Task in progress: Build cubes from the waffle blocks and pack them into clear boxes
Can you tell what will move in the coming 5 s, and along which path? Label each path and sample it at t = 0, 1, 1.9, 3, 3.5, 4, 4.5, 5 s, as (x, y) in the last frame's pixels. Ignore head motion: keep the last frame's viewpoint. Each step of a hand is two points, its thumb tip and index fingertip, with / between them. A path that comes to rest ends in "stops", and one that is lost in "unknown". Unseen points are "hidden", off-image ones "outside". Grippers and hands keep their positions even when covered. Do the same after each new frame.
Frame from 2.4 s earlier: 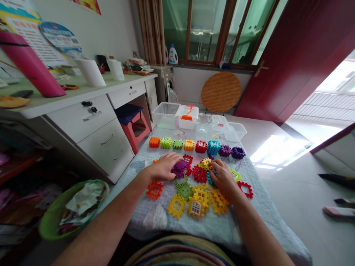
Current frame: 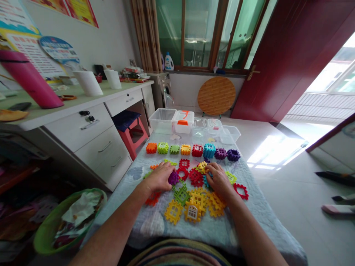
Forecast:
purple waffle pieces: (174, 177) (188, 175) (191, 176) (191, 175) (226, 147) (223, 150) stops
left hand: (169, 185)/(175, 175) (154, 159)/(153, 159) (152, 162)/(152, 161) stops
right hand: (208, 173)/(204, 171) (192, 179)/(187, 165) (190, 183)/(187, 171) (190, 183)/(188, 171) (224, 153)/(223, 144) (222, 155)/(219, 147) (220, 157)/(218, 148) (226, 162)/(225, 156)

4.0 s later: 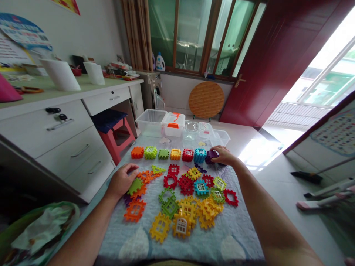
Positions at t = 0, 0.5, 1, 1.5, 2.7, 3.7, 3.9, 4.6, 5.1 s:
yellow piece with white window: (181, 225) (181, 225) (181, 225) (181, 225) (181, 225) (181, 225) (182, 224) (165, 201) (156, 188)
bunch of yellow waffle pieces: (188, 209) (188, 209) (188, 209) (188, 209) (188, 209) (188, 209) (188, 209) (179, 197) (177, 195)
green waffle pieces: (169, 202) (169, 202) (169, 202) (169, 202) (169, 202) (169, 202) (173, 207) (168, 195) (165, 188)
left hand: (138, 170)/(138, 169) (138, 170)/(138, 169) (138, 171)/(138, 169) (138, 170)/(138, 168) (137, 170)/(138, 169) (144, 174)/(144, 170) (177, 231)/(183, 208) (165, 200)/(175, 195) (142, 177)/(142, 171)
right hand: (213, 160)/(210, 151) (211, 161)/(209, 152) (217, 168)/(216, 162) (207, 182)/(207, 177) (200, 179)/(190, 169) (200, 185)/(198, 175) (196, 227)/(194, 194) (181, 210)/(179, 196) (211, 184)/(208, 179)

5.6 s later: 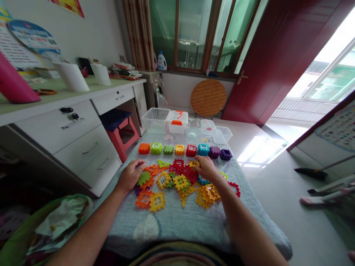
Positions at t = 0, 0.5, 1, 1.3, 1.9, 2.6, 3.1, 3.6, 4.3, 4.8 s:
red waffle pieces with window: (190, 174) (190, 174) (195, 172) (196, 172) (181, 173) (186, 173) (192, 172) (201, 165) (200, 178) (201, 176)
yellow lattice waffle piece: (194, 164) (204, 170) stops
right hand: (196, 166)/(194, 161) (202, 171)/(199, 165) (196, 182)/(192, 169) (193, 179)/(191, 167) (181, 179)/(177, 164) (190, 168)/(188, 169) (193, 178)/(190, 172) (204, 171)/(198, 160) (204, 186)/(198, 176) (202, 182)/(199, 172)

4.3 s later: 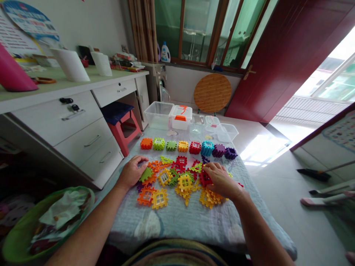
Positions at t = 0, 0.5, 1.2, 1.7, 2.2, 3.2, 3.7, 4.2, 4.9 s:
red waffle pieces with window: (206, 177) (207, 175) (203, 169) (203, 169) (201, 168) (194, 145) stops
right hand: (209, 185)/(202, 174) (206, 181)/(203, 171) (202, 176)/(203, 169) (201, 177)/(203, 169) (201, 174)/(203, 168) (197, 152)/(196, 144) (200, 161)/(196, 157) (199, 169)/(196, 168) (214, 168)/(209, 170)

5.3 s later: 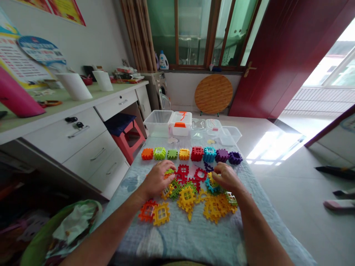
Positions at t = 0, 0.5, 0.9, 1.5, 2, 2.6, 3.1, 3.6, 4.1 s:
red square waffle frames: (183, 170) (183, 172) (185, 171) (185, 169) (183, 175) (191, 173) (185, 166) (184, 174) (184, 174)
left hand: (174, 175)/(176, 172) (178, 177)/(185, 175) (185, 171)/(188, 171) (182, 170)/(186, 169) (184, 179)/(189, 170) (192, 182)/(196, 170) (190, 175)/(188, 162) (184, 181)/(185, 169) (185, 182)/(183, 171)
right hand: (214, 173)/(216, 179) (208, 172)/(206, 175) stops

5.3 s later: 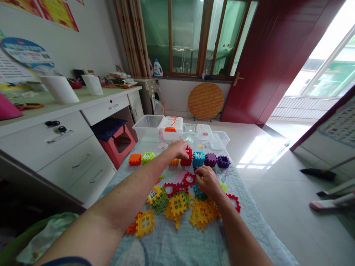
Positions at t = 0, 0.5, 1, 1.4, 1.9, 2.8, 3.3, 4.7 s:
red round-hole waffle piece: (189, 179) (189, 179) (189, 179) (189, 178) (188, 173) (183, 180) (185, 180) (190, 151)
red waffle frame: (170, 189) (170, 189) (170, 189) (171, 188) (169, 187) (170, 184) (183, 183) (189, 153)
left hand: (186, 158)/(186, 152) (187, 161)/(188, 153) (176, 174)/(180, 163) (168, 190)/(172, 185) (166, 182)/(170, 182) (170, 191)/(172, 181) (185, 186)/(186, 176) (188, 157)/(191, 150)
right hand: (198, 175)/(195, 177) (198, 175)/(195, 178) (191, 187)/(189, 181) (193, 184)/(191, 184) (194, 180)/(191, 179) (187, 177)/(186, 172) (199, 170)/(196, 168) (203, 169)/(199, 167)

